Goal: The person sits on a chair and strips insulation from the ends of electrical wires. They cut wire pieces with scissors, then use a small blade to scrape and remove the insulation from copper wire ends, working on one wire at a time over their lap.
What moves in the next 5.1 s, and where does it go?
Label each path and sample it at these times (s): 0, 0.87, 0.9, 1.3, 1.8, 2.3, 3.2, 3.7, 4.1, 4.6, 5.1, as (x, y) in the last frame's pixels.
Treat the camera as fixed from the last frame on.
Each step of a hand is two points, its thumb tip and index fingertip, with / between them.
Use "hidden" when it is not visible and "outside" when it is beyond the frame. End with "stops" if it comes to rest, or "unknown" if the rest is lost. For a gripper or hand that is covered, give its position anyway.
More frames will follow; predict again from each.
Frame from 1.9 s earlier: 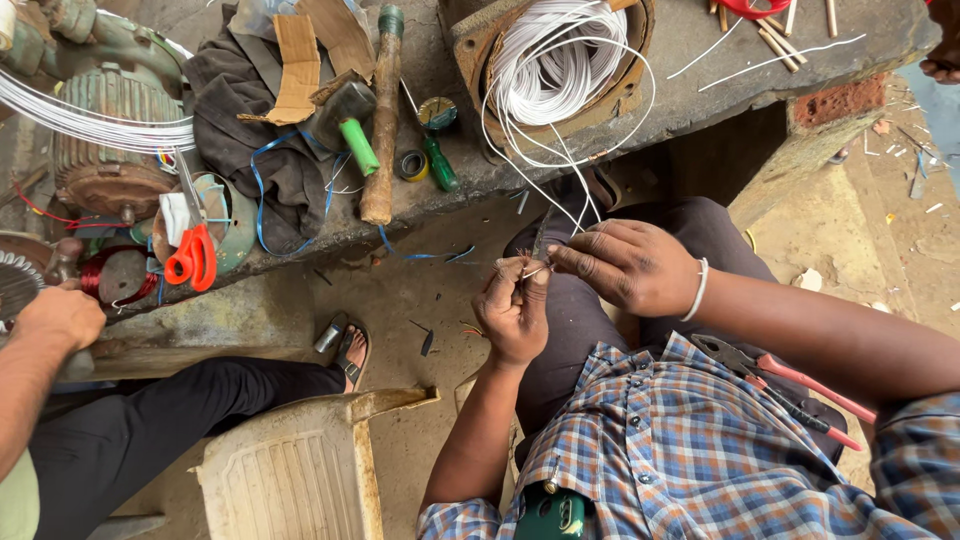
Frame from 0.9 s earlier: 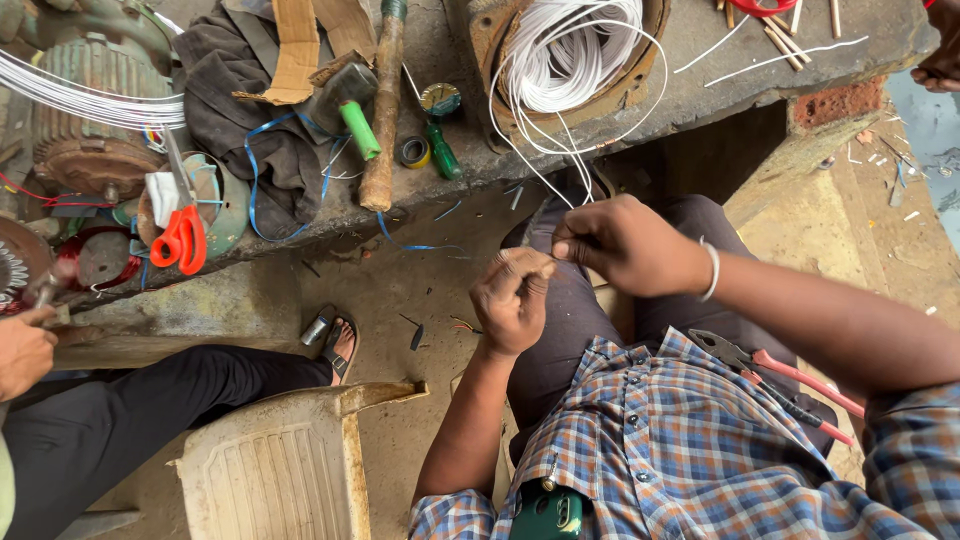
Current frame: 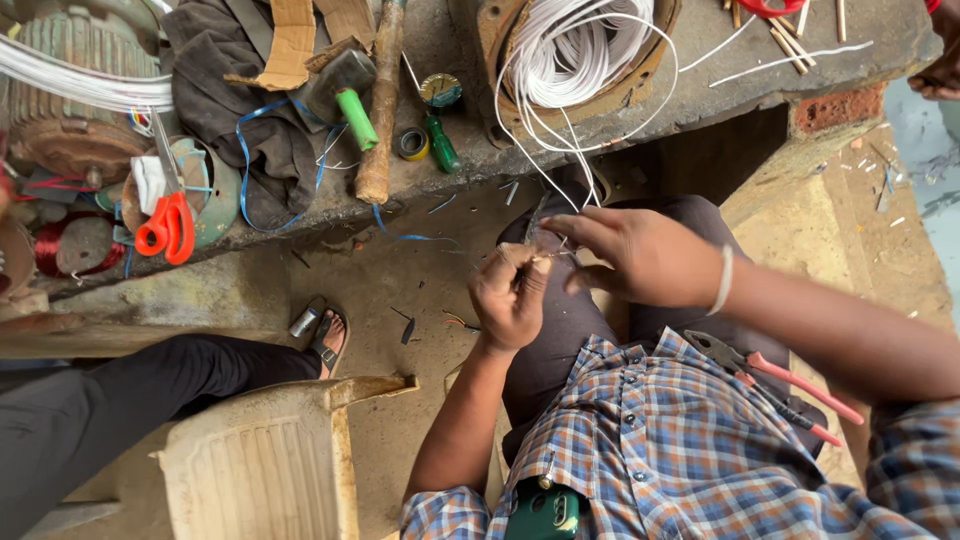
red-handled pliers: (758, 378) (758, 378) (758, 378) (758, 378) (758, 378) (758, 378) (724, 313) (605, 262) (611, 263) (642, 278) (655, 281)
white motor lead wire: (585, 204) (588, 213) (589, 212) (587, 203) (592, 199) (592, 197) (586, 214) (588, 208) (600, 209) (632, 217) (638, 213)
black multi-core cable: (533, 222) (537, 225) (537, 224) (534, 221) (534, 227) (538, 222) (536, 218) (532, 206) (529, 209) (548, 213) (554, 221)
left hand: (544, 259)/(544, 252) (550, 260)/(548, 257) (551, 261)/(549, 258) (541, 258)/(543, 259) (555, 267)/(558, 258) (555, 256)/(555, 252) (561, 258)/(560, 252) (560, 255)/(554, 247) (570, 249)/(564, 244) (592, 265)/(605, 247) (551, 192)/(586, 205)
right hand: (581, 272)/(560, 238) (576, 265)/(569, 243) (578, 265)/(569, 247) (573, 274)/(563, 247) (571, 260)/(582, 253) (595, 249)/(584, 224) (748, 368)/(710, 333) (631, 307)/(617, 303) (622, 313)/(616, 279) (652, 327)/(646, 282) (661, 326)/(656, 281)

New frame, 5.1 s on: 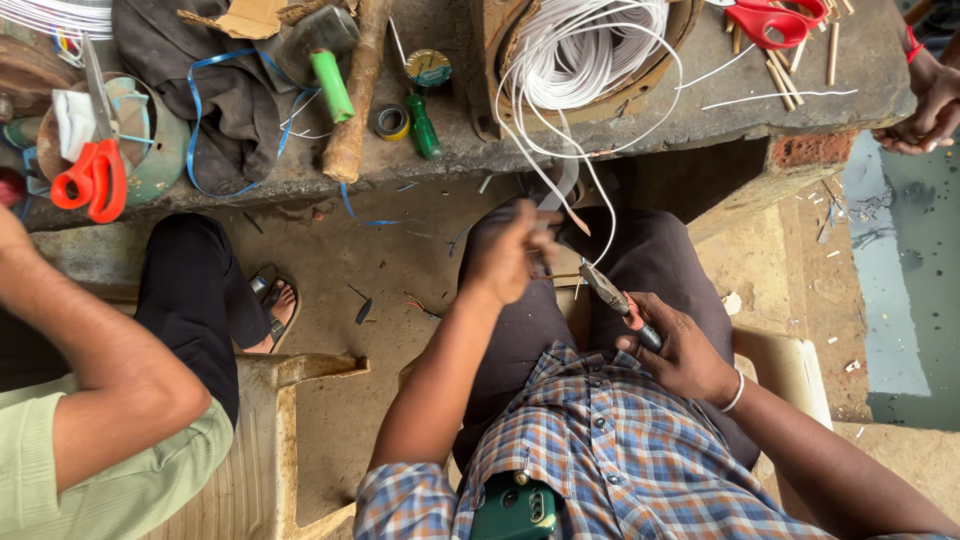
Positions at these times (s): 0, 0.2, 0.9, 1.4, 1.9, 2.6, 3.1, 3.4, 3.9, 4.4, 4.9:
red-handled pliers: (622, 305) (619, 304) (616, 308) (599, 302) (612, 288) (581, 288) (590, 302) (609, 288) (593, 293) (572, 273) (601, 291)
white motor lead wire: (612, 228) (605, 232) (597, 231) (588, 223) (573, 217) (580, 219) (573, 220) (561, 220) (563, 223) (582, 222) (560, 219)
black multi-core cable: (528, 225) (510, 247) (528, 235) (517, 222) (516, 222) (523, 225) (509, 226) (515, 230) (515, 228) (524, 229) (503, 231)
left hand: (528, 195)/(561, 212) (463, 200)/(483, 221) (565, 275)/(569, 269) (560, 264)/(544, 265) (551, 262)/(542, 261) (536, 258)/(540, 258) (539, 266)/(540, 255) (546, 280)/(551, 261) (540, 264)/(537, 257) (532, 257)/(543, 279) (537, 277)/(542, 257)
right hand: (620, 343)/(620, 298) (614, 343)/(614, 300) (613, 346)/(607, 300) (589, 327)/(586, 291) (621, 327)/(621, 295) (573, 313)/(570, 260) (586, 332)/(587, 304) (625, 334)/(638, 327) (589, 320)/(586, 272) (566, 289)/(568, 254) (618, 336)/(622, 330)

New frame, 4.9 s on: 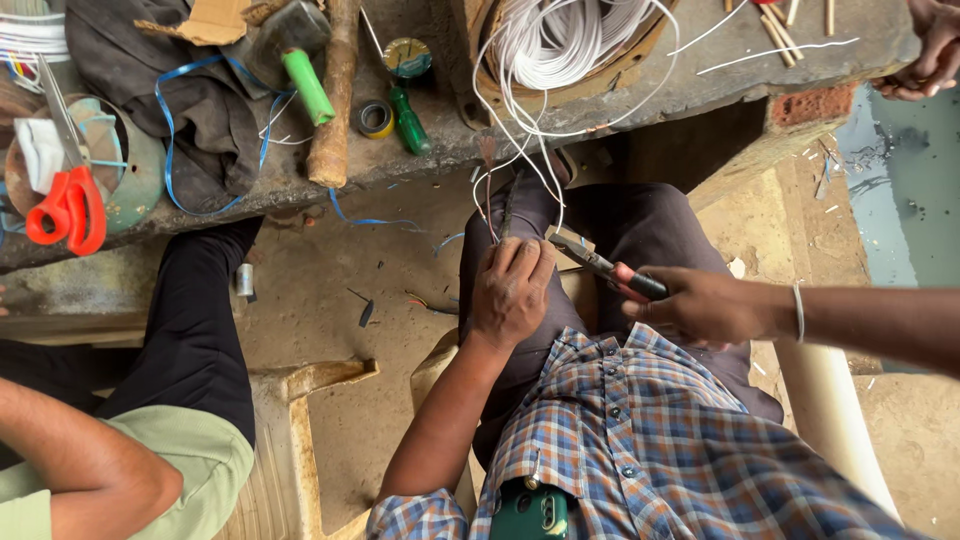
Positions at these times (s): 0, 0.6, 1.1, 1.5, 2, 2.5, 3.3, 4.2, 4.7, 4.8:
red-handled pliers: (609, 270) (590, 253) (582, 271) (630, 282) (603, 262) (586, 268) (608, 262) stops
white motor lead wire: (561, 201) (594, 198) (589, 193) (580, 201) (589, 196) (593, 193) stops
black multi-core cable: (504, 219) (523, 220) (506, 215) (512, 226) (511, 220) (509, 216) (519, 213) (538, 224) (544, 213) (541, 215)
left hand: (543, 263)/(547, 242) (539, 249)/(557, 264) (533, 248)/(535, 253) (560, 269)/(559, 251) (543, 250)/(546, 248) (534, 246)/(541, 244) (560, 264)/(559, 265) (576, 257)/(561, 254) (557, 247)/(565, 251) (559, 247)/(565, 251)
right hand: (631, 315)/(633, 308) (589, 277)/(582, 220) (577, 300)/(573, 258) (638, 328)/(654, 317) (602, 292)/(592, 238) (580, 293)/(577, 251) (613, 292)/(602, 247) stops

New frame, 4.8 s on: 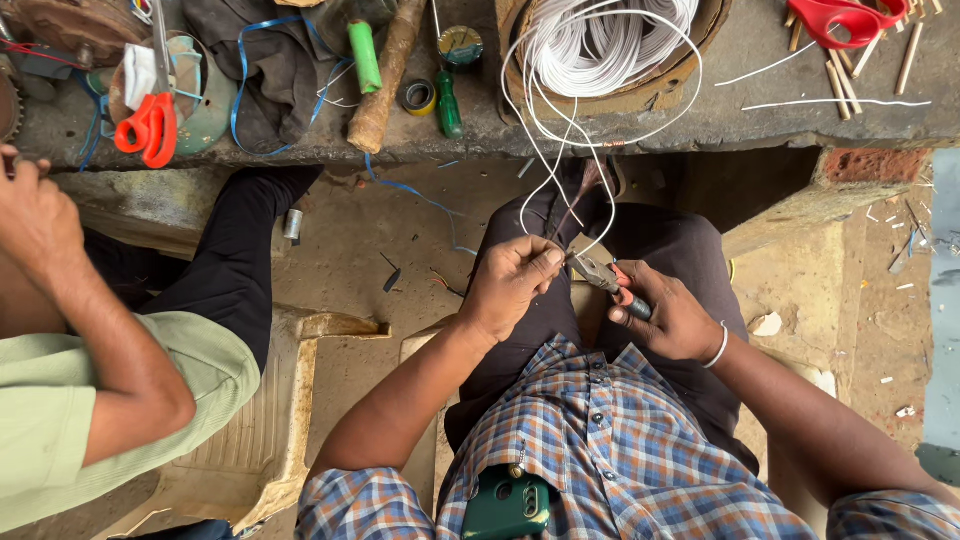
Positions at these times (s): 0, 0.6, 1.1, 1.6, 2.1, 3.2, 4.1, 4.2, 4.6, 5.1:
red-handled pliers: (612, 285) (608, 289) (608, 293) (603, 294) (604, 280) (615, 305) (600, 298) (599, 299) (578, 273) (603, 311)
black multi-core cable: (549, 222) (533, 223) (537, 222) (531, 232) (544, 223) (530, 220) (526, 216) (527, 215) (526, 214) (519, 217)
left hand: (559, 256)/(565, 262) (557, 274)/(558, 257) (559, 278)/(548, 268) (548, 268)/(545, 262) (547, 261)/(556, 267) (562, 260)/(555, 260) (551, 260)/(553, 253) (551, 256)/(552, 253) (538, 258)/(544, 266) (549, 264)/(548, 265)
right hand: (611, 315)/(612, 269) (602, 322)/(595, 280) (604, 328)/(601, 279) (599, 327)/(597, 283) (598, 310)/(606, 261) (608, 343)/(617, 309) (592, 328)/(597, 274) (589, 328)/(594, 274) (569, 294)/(567, 247) (606, 347)/(602, 293)

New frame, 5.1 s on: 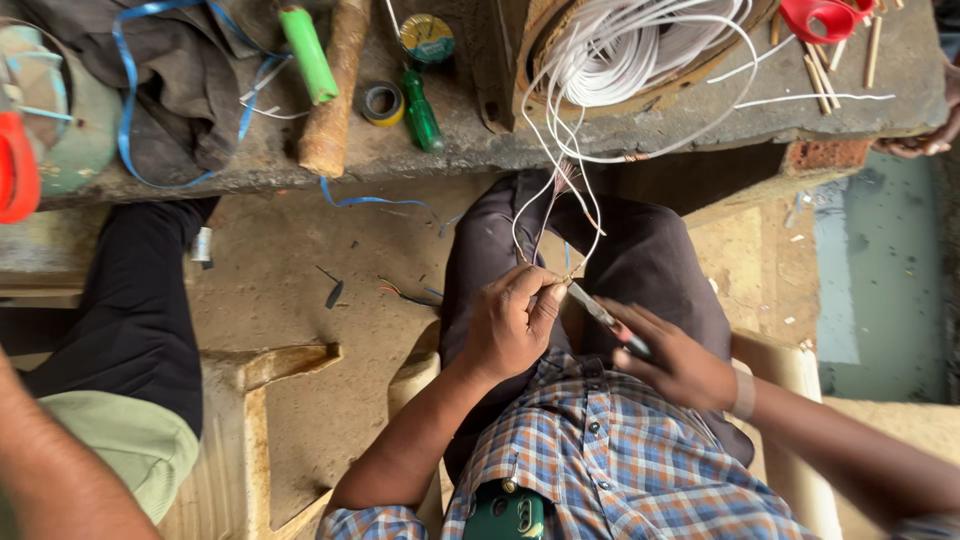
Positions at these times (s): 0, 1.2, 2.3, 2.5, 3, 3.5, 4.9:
red-handled pliers: (609, 321) (630, 329) (585, 307) (585, 295) (574, 289) (567, 290) (593, 302)
white motor lead wire: (597, 225) (618, 236) (601, 236) (602, 241) (590, 242) (584, 241) (597, 239)
black multi-core cable: (519, 234) (504, 252) (542, 247) stops
left hand: (561, 284)/(556, 284) (559, 304)/(558, 295) (553, 293)/(548, 292) (550, 298)/(547, 303) (541, 296)/(541, 302) (536, 295)/(537, 302) (546, 294)/(547, 299)
right hand: (618, 359)/(604, 302) (638, 374)/(628, 324) (580, 328)/(578, 277) (578, 301)/(573, 253) (566, 293)/(569, 259) (567, 292)/(563, 256) (596, 327)/(589, 276)

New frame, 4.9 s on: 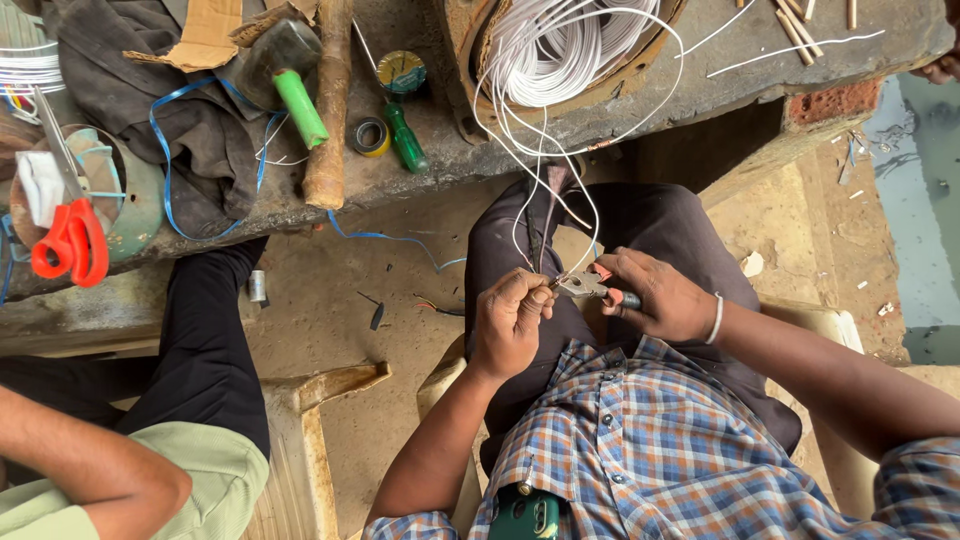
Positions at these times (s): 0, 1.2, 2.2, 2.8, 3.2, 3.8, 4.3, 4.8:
red-handled pliers: (600, 287) (729, 384) stops
white motor lead wire: (595, 225) (576, 206) (569, 186) (577, 179) (578, 181) (564, 149) (530, 163) (553, 157)
black multi-core cable: (534, 240) (542, 245) (509, 245) (529, 238) (543, 237) (546, 243) (502, 248) (515, 253)
left hand: (547, 284)/(551, 289) (535, 231)/(539, 218) (481, 230)/(498, 234) (543, 246)/(522, 207) (552, 252)/(551, 255) (527, 241)/(531, 240) (461, 222)/(466, 211) (488, 234)/(511, 241)
right hand: (612, 312)/(596, 263) outside (535, 268)/(511, 230) (553, 253)/(538, 245) (581, 215)/(573, 223) (583, 230)/(535, 207) (513, 262)/(507, 245) (530, 232)/(527, 219)

